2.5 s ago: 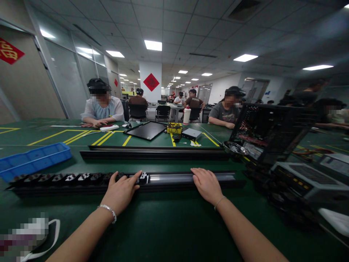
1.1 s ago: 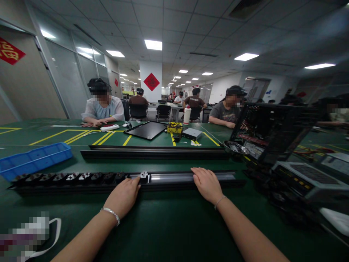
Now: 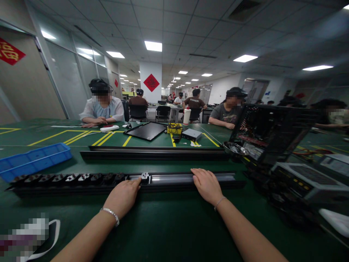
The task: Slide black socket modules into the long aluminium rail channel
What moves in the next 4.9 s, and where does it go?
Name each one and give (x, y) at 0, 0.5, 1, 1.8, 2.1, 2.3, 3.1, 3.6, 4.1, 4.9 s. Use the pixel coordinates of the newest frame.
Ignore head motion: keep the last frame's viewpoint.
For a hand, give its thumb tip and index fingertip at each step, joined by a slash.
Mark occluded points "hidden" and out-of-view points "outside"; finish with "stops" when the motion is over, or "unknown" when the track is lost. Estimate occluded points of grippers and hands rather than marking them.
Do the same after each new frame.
black socket module: (145, 178) (147, 178) (146, 178) (147, 178) (148, 177) (149, 177) (150, 178) stops
left hand: (138, 186)/(141, 179) (138, 186)/(143, 179) (139, 187)/(143, 179) (141, 188)/(144, 178) (142, 188)/(144, 178) (141, 189)/(144, 178) (142, 189)/(146, 177) (142, 190)/(146, 178) (144, 194)/(148, 179) (144, 193)/(149, 178)

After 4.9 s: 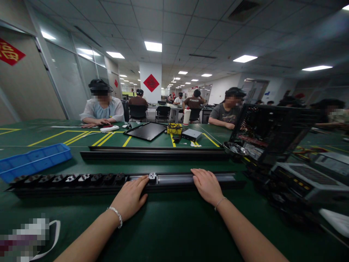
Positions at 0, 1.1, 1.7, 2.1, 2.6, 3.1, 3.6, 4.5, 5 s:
right hand: (195, 176)/(191, 171) (195, 176)/(191, 171) (194, 176)/(190, 171) (194, 176)/(191, 171) (195, 176)/(191, 171) (195, 176)/(191, 171) (195, 176)/(191, 170) (167, 194)/(161, 183) (168, 194)/(161, 183)

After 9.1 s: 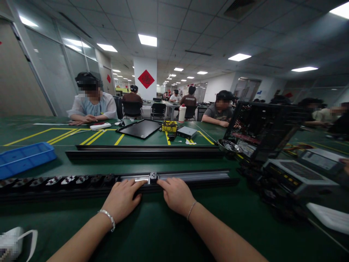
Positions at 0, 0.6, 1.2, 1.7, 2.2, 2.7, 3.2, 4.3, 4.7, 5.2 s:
black socket module: (154, 178) (155, 177) (156, 178) (157, 177) (158, 177) (158, 177) (158, 177) (160, 177) stops

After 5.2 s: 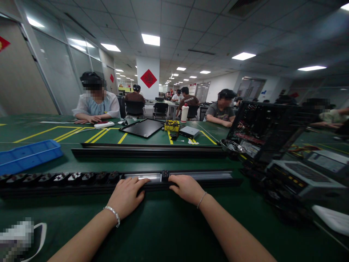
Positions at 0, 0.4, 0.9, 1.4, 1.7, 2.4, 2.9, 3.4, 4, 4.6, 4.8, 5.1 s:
right hand: (171, 188)/(169, 183) (170, 187)/(170, 184) (171, 186)/(170, 184) (172, 187)/(170, 182) (173, 187)/(171, 183) (172, 187)/(172, 183) (173, 187)/(174, 183) (173, 187)/(174, 183) (174, 183)/(175, 185) (176, 181)/(177, 185) stops

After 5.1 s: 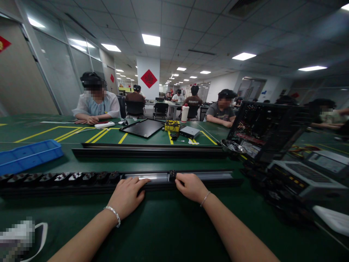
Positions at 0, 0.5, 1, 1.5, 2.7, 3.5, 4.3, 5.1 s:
black socket module: (172, 175) (173, 176) (175, 176) (177, 176) (179, 176) (180, 176) (182, 176) (183, 175)
right hand: (177, 181)/(178, 185) (180, 183)/(177, 183) (181, 182)/(180, 183) (181, 181)/(183, 185) (184, 179)/(187, 185) (186, 180)/(186, 185) (188, 179)/(186, 183) (189, 178)/(188, 184)

